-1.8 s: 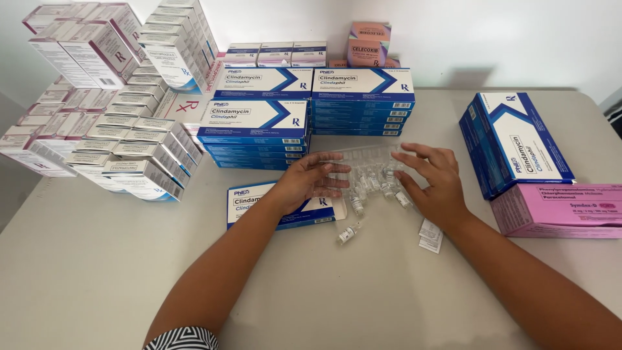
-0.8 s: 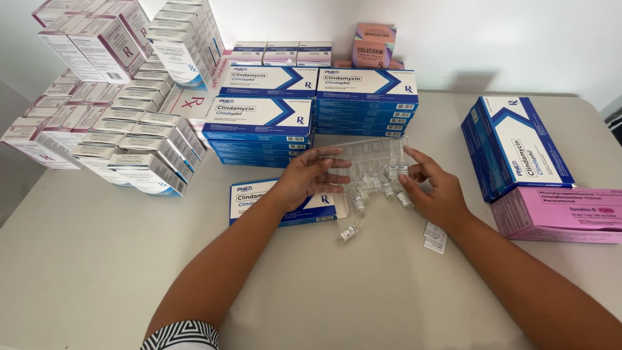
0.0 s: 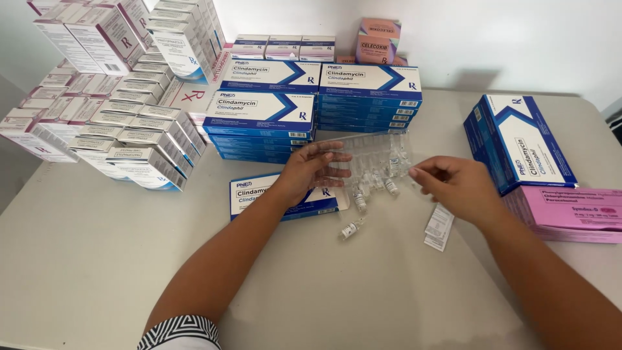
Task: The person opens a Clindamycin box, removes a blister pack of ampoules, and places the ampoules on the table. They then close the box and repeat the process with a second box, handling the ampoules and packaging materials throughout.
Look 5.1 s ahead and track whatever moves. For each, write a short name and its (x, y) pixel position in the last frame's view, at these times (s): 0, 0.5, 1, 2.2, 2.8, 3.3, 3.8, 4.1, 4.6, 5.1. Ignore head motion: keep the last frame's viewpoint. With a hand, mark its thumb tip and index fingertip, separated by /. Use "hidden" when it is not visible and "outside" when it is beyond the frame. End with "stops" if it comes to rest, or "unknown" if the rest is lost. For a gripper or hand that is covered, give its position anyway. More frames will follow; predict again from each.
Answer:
clear plastic ampoule tray: (360, 159) (363, 164) (363, 163) (355, 153) (358, 154) (364, 157) (372, 164) (372, 163) (372, 165) (354, 153)
small labelled glass ampoule: (409, 169) (389, 174) (389, 169) (383, 156) (384, 157) hidden hidden hidden (397, 169) (380, 156)
small labelled glass ampoule: (403, 158) (405, 163) (407, 167) (402, 153) (402, 154) hidden hidden hidden (415, 168) (397, 151)
small labelled glass ampoule: (394, 161) (395, 164) (397, 167) (393, 154) (394, 156) hidden hidden hidden (406, 169) (388, 153)
small labelled glass ampoule: hidden hidden hidden (408, 174) (435, 142) (386, 170) (387, 174) (387, 171) (384, 171) (371, 159)
left hand: (331, 154)/(342, 144) (334, 157)/(345, 150) (333, 156)/(346, 148) (328, 151)/(339, 141) (330, 152)/(340, 142) (339, 157)/(346, 140) (343, 163)/(352, 147) (342, 162)/(352, 146) (342, 161)/(352, 145) (330, 153)/(340, 138)
right hand: (414, 174)/(415, 175) (390, 182)/(397, 171) (393, 179)/(416, 147) (410, 175)/(414, 167) (449, 149)/(441, 138) (388, 187)/(389, 167) (386, 187)/(394, 175) (385, 188)/(388, 165) (386, 184)/(418, 144) (403, 186)/(409, 181)

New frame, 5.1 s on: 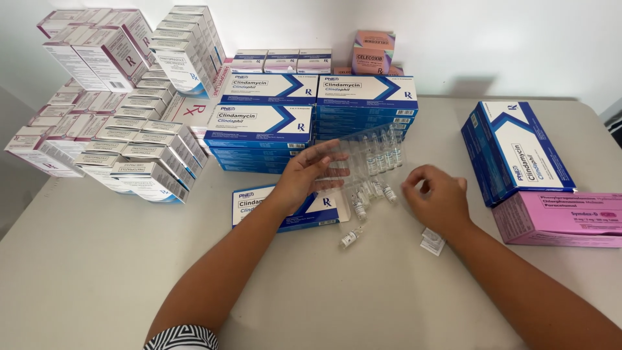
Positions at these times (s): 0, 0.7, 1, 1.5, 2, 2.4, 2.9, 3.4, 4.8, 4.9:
small labelled glass ampoule: (420, 185) (404, 169) (368, 153) (362, 161) (365, 160) (365, 164) (366, 164) (364, 163) stops
small labelled glass ampoule: (389, 192) (389, 192) (389, 192) (389, 192) (389, 192) (389, 192) (389, 192) (378, 184) (346, 164) (344, 162)
right hand: (404, 189)/(410, 183) (413, 179)/(420, 173) (372, 167)/(378, 159) (360, 176)/(365, 155) (357, 172)/(382, 141) (360, 177)/(403, 120) (380, 154)/(413, 116) (383, 198)/(386, 181) (356, 182)/(360, 171) (356, 184)/(360, 179)

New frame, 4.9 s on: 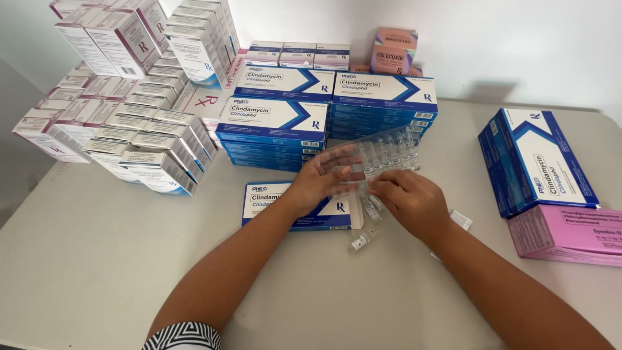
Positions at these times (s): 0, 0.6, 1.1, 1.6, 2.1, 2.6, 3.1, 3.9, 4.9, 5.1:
small labelled glass ampoule: (412, 158) (409, 152) (405, 152) (410, 155) (408, 153) (406, 151) (403, 149) hidden (407, 156) (410, 158)
small labelled glass ampoule: hidden (379, 194) (396, 188) (369, 179) (371, 176) (364, 175) (361, 170) hidden (360, 172) (360, 174)
small labelled glass ampoule: (376, 201) (376, 201) (376, 201) hidden hidden hidden (393, 197) (363, 173) (352, 175) (352, 177)
right hand: (370, 192)/(374, 187) (383, 200)/(390, 195) (408, 196)/(411, 188) (371, 195)/(377, 185) (372, 194)/(378, 187) (373, 193)/(374, 179) (396, 198)/(401, 193) (370, 194)/(366, 182) (365, 217)/(381, 214) (366, 214)/(381, 212)

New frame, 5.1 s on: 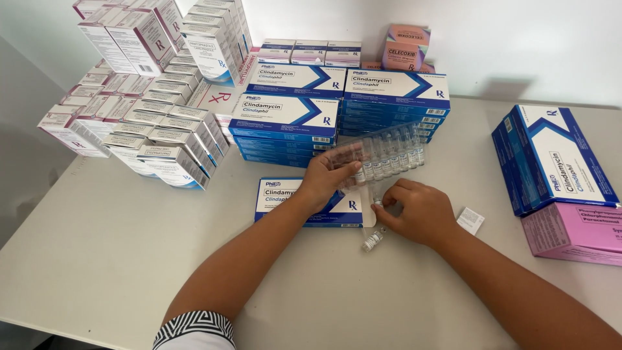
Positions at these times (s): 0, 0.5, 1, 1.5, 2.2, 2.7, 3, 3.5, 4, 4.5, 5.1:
clear plastic ampoule tray: (376, 157) (375, 153) (385, 158) (390, 160) (391, 163) (390, 159) (387, 160) (397, 167) (398, 165) (396, 164) (390, 171)
small labelled glass ampoule: (374, 239) (374, 239) (374, 239) (374, 239) (374, 239) (372, 239) (370, 221) (363, 188) (357, 183) (351, 179) hidden
small labelled glass ampoule: (377, 202) (394, 191) (383, 185) (378, 173) (364, 179) (360, 177) (361, 177) (361, 177) (361, 178) (361, 178) hidden
small labelled glass ampoule: (402, 158) (400, 154) (410, 160) (416, 162) (418, 166) (417, 161) (414, 163) (417, 167) (419, 170) (421, 174) hidden
small labelled glass ampoule: (419, 155) (416, 149) (426, 155) (432, 157) (435, 162) (434, 156) (430, 159) (439, 176) hidden hidden (434, 177)
small labelled glass ampoule: (411, 157) (408, 151) (418, 158) (424, 160) (427, 164) (425, 159) (422, 161) (430, 177) hidden hidden (424, 178)
small labelled glass ampoule: (395, 161) (393, 157) (402, 163) (407, 164) (410, 168) (408, 164) (405, 166) (407, 169) (409, 172) (411, 175) hidden
small labelled glass ampoule: (387, 164) (384, 160) (393, 166) (397, 168) (401, 170) (398, 167) (398, 168) (399, 171) (400, 173) (402, 176) (392, 182)
small labelled glass ampoule: (378, 167) (376, 163) hidden hidden (392, 171) (389, 170) (389, 170) (390, 172) (391, 174) (392, 177) (383, 183)
small labelled glass ampoule: (369, 170) (367, 165) hidden hidden (382, 173) (379, 172) (380, 172) (380, 174) (381, 176) (381, 177) (373, 184)
small labelled glass ampoule: (361, 173) (359, 168) (369, 174) (371, 175) (374, 176) (369, 174) (371, 174) (371, 175) (371, 176) (371, 177) hidden
left hand: (361, 166)/(362, 148) (351, 150)/(359, 145) (359, 159)/(371, 148) (367, 172)/(373, 146) (364, 170)/(372, 148) (360, 164)/(366, 148) (353, 154)/(368, 147) (362, 161)/(380, 155) (360, 161)/(375, 152) (363, 163)/(369, 147) (373, 186)/(361, 150)
right hand: (375, 210)/(390, 208) (399, 202)/(406, 198) (381, 193)/(388, 185) (383, 192)/(393, 178) (367, 220)/(381, 204) (368, 251)/(369, 235) (375, 230)/(376, 219) (372, 201)/(363, 187) (365, 213)/(352, 183) (422, 162)/(443, 132) (406, 176)/(413, 161)

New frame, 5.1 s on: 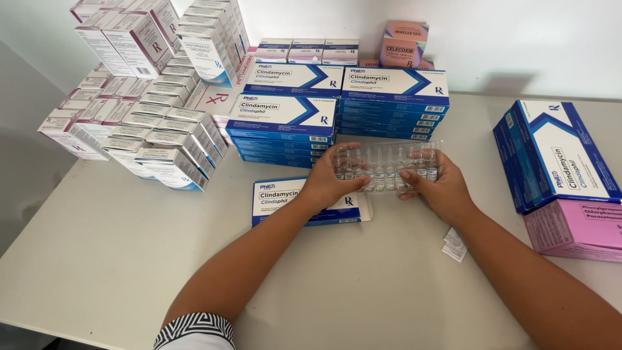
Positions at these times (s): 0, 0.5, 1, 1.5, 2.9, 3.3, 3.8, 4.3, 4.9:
clear plastic ampoule tray: (387, 167) (386, 168) (385, 165) (387, 165) (408, 189) (415, 192) (408, 195) (404, 198) (401, 198)
blue and white Clindamycin box: (306, 202) (306, 202) (306, 202) (306, 202) (302, 209) (322, 211) stops
folded white paper leaflet: (456, 243) (456, 243) (460, 238) (397, 172) (417, 200) (415, 207) (403, 213) (398, 208) (391, 232)
left hand: (370, 183)/(358, 147) (364, 181)/(362, 150) (361, 178)/(360, 146) (363, 179)/(362, 147) (351, 225)/(329, 167) (372, 235)/(353, 171) stops
right hand: (403, 173)/(410, 157) (402, 176)/(408, 159) (456, 232)/(455, 191) (410, 177)/(413, 170) (423, 191)/(443, 166) (417, 201)/(445, 160) (413, 210)/(411, 199) (409, 210)/(409, 182) (399, 224)/(403, 196)

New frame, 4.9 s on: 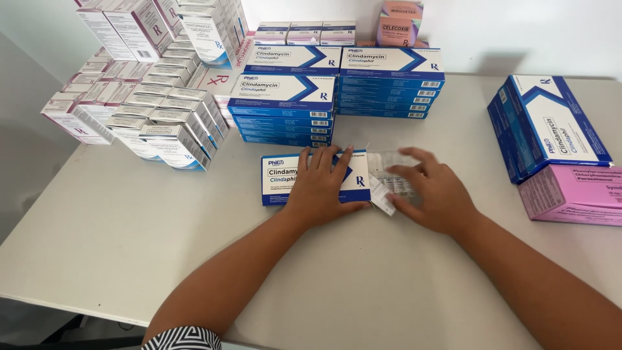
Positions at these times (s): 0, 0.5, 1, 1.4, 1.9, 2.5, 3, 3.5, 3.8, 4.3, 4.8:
blue and white Clindamycin box: (316, 178) (319, 183) (319, 181) (316, 178) (321, 180) (320, 184) (313, 192) (323, 188) (324, 188) (325, 188) (337, 189)
left hand: (367, 208)/(349, 150) (369, 215)/(357, 156) (369, 212)/(355, 154) (371, 207)/(350, 149) (371, 212)/(357, 153) (368, 217)/(370, 155) (369, 221)/(371, 172) (376, 218)/(381, 161) (376, 216)/(380, 163) (382, 224)/(385, 167) (395, 244)/(400, 175)
right hand: (391, 195)/(395, 169) (383, 215)/(381, 194) (387, 208)/(380, 184) (415, 172)/(416, 166) (388, 214)/(379, 192) (384, 218)/(379, 190) (385, 219)/(376, 197) (387, 197)/(379, 184) (386, 197)/(377, 189) (385, 200)/(380, 190) (389, 207)/(382, 202)

